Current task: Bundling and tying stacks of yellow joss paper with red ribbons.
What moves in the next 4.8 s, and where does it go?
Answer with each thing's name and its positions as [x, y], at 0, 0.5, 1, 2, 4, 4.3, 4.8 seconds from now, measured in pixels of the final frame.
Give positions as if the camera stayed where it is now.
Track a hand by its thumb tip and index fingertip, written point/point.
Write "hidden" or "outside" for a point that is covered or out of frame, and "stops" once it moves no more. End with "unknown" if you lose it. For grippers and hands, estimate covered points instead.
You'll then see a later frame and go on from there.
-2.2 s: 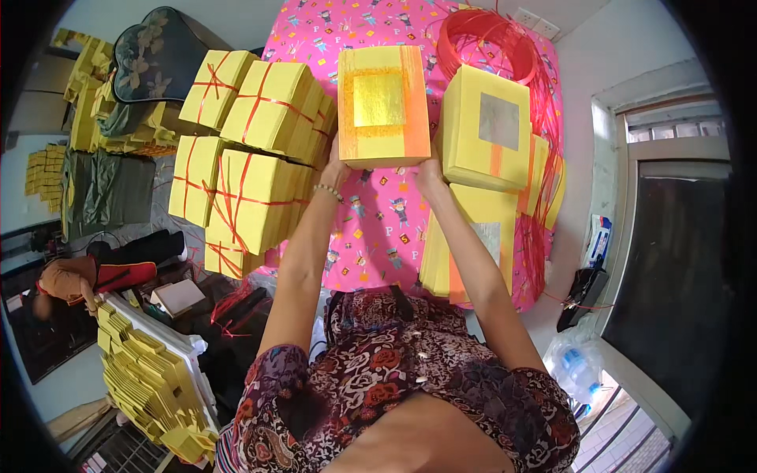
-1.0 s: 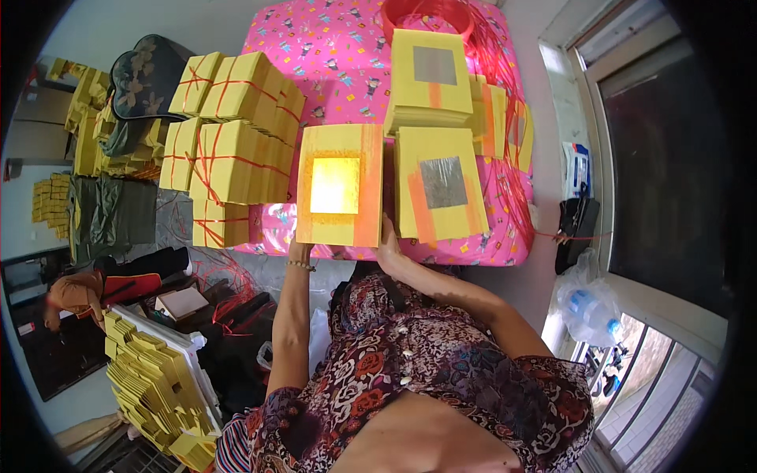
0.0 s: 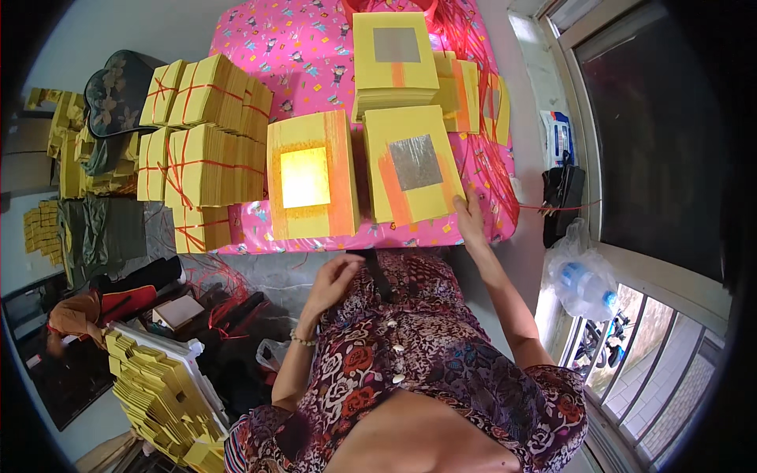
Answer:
thin bunch of gold-foil joss sheets: [459, 96] [459, 96] [459, 96] [456, 80] [424, 153] [414, 148] [387, 168]
left hand: [352, 264]/[356, 260] [413, 234]/[411, 201] [407, 238]/[411, 205] [406, 235]/[409, 208] [384, 157]/[380, 137] [384, 155]/[378, 136] [364, 182]/[360, 166]
right hand: [455, 196]/[467, 187] [444, 188]/[457, 175] [461, 126]/[465, 123] [467, 112]/[475, 105] [441, 160]/[447, 143] [435, 161]/[439, 144] [442, 129]/[444, 112]

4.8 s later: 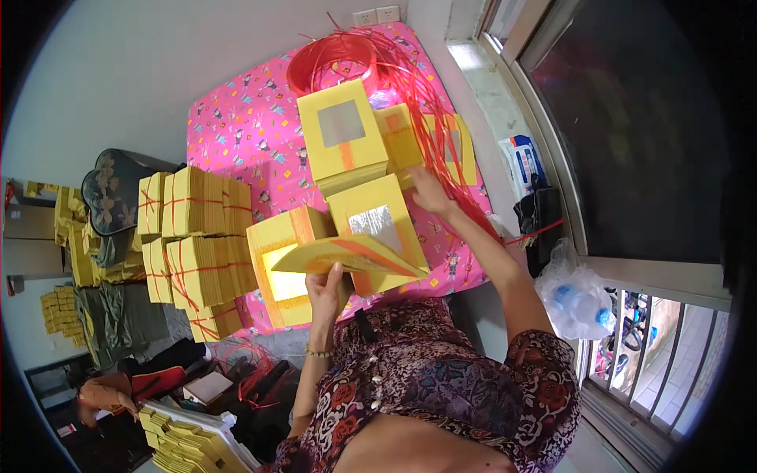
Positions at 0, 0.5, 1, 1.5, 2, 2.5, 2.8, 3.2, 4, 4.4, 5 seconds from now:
thin bunch of gold-foil joss sheets: [349, 257] [355, 254] [357, 245] [379, 252] [381, 244] [388, 244] [388, 243] [391, 236] [384, 240] [393, 248] [372, 234]
thin bunch of gold-foil joss sheets: [400, 140] [398, 138] [401, 138] [419, 130] [418, 155] [386, 247] hidden hidden hidden hidden hidden
left hand: [340, 265]/[334, 250] [345, 266]/[342, 255] [342, 265]/[338, 254] [362, 265]/[358, 251] [355, 248]/[358, 239] [364, 244]/[363, 234] [368, 250]/[361, 235] [362, 255]/[351, 232] [370, 255]/[347, 235] [371, 260]/[352, 243] [355, 248]/[336, 234]
right hand: [411, 185]/[410, 168] [408, 179]/[402, 165] [415, 178]/[407, 167] [429, 158]/[431, 147] [443, 182]/[439, 164] [401, 291]/[386, 278] [417, 226]/[420, 208] [439, 194]/[429, 186] [423, 237]/[420, 213] [419, 249]/[419, 229] [409, 237]/[409, 221]

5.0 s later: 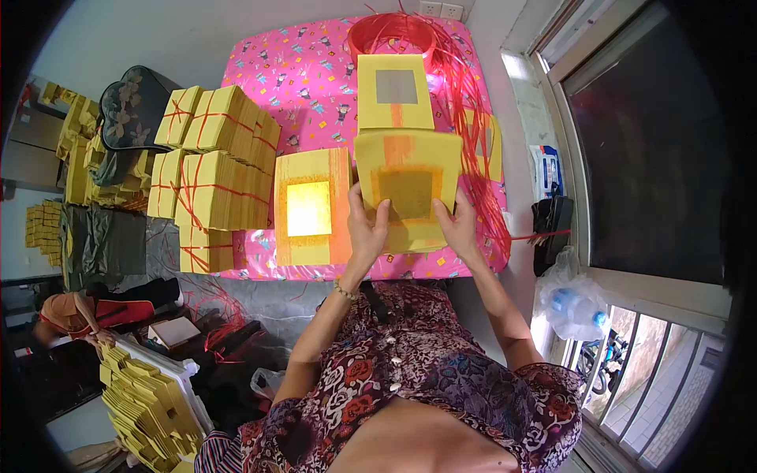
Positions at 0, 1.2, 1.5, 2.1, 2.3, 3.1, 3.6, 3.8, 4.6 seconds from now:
thin bunch of gold-foil joss sheets: [407, 189] [385, 181] [392, 180] [402, 173] [404, 173] [406, 171] [407, 172] [406, 172] [435, 179]
left hand: [386, 200]/[371, 182] [401, 216]/[398, 211] [412, 214]/[409, 208] [425, 211]/[419, 203] [427, 211]/[422, 203] [431, 210]/[425, 203] [435, 215]/[426, 207] [436, 218]/[426, 210] [404, 202]/[391, 168]
right hand: [438, 203]/[441, 189] [397, 248]/[421, 181] [408, 247]/[431, 180] [422, 242]/[443, 175] [424, 241]/[445, 175] [427, 238]/[445, 173] [429, 239]/[445, 174] [428, 240]/[445, 175] [472, 191]/[468, 173]

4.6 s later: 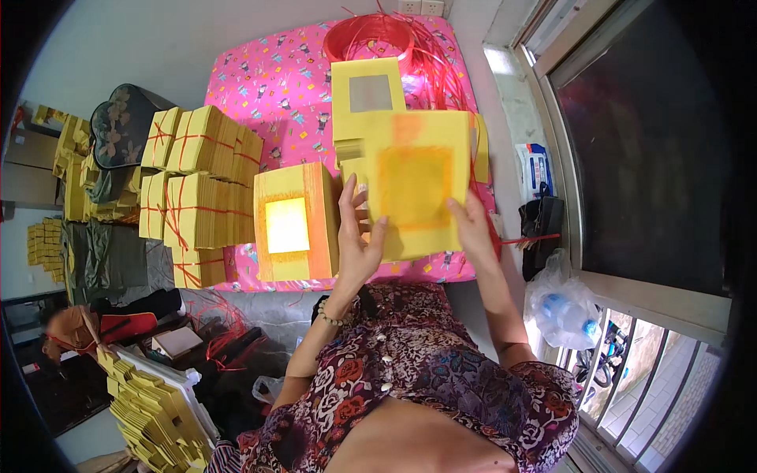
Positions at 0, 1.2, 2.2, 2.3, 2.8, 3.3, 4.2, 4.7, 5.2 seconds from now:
thin bunch of gold-foil joss sheets: [415, 186] [430, 141] stops
thin bunch of silver-foil joss sheets: hidden hidden hidden hidden hidden [381, 207] [379, 205] [380, 200] [393, 225]
left hand: [378, 216]/[362, 182] [378, 255]/[343, 232] [385, 261]/[349, 227] [385, 261]/[351, 227] [387, 263]/[362, 227] [394, 263]/[390, 240] [396, 260]/[390, 237] [383, 243]/[391, 226] [359, 241]/[358, 233]
right hand: [452, 198]/[448, 180] [432, 211]/[436, 199] [410, 158]/[411, 150] [409, 158]/[411, 151] [411, 161]/[415, 150] [421, 253]/[421, 237] [423, 245]/[425, 242] [421, 234]/[422, 226] [458, 181]/[437, 172]

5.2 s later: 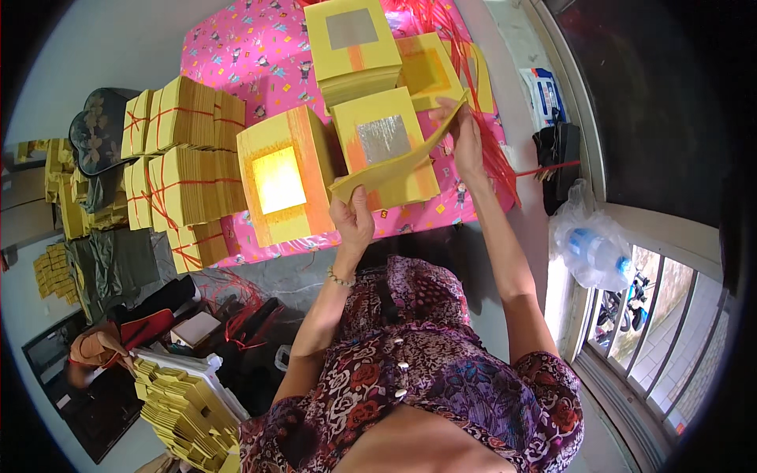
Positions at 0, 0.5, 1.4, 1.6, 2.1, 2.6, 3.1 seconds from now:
thin bunch of silver-foil joss sheets: [400, 164] [406, 157] [421, 191] [411, 189] [404, 185] [415, 202] [427, 206]
left hand: [362, 187]/[360, 178] [363, 188]/[359, 181] [407, 194]/[406, 170] [400, 188]/[398, 169] [393, 180]/[384, 159] [406, 201]/[402, 174] [415, 209]/[410, 187]
right hand: [467, 108]/[442, 101] [476, 122]/[452, 126] [430, 158]/[409, 154] [428, 158]/[410, 156] [417, 184]/[416, 160] [426, 206]/[427, 177] [436, 219]/[444, 180]

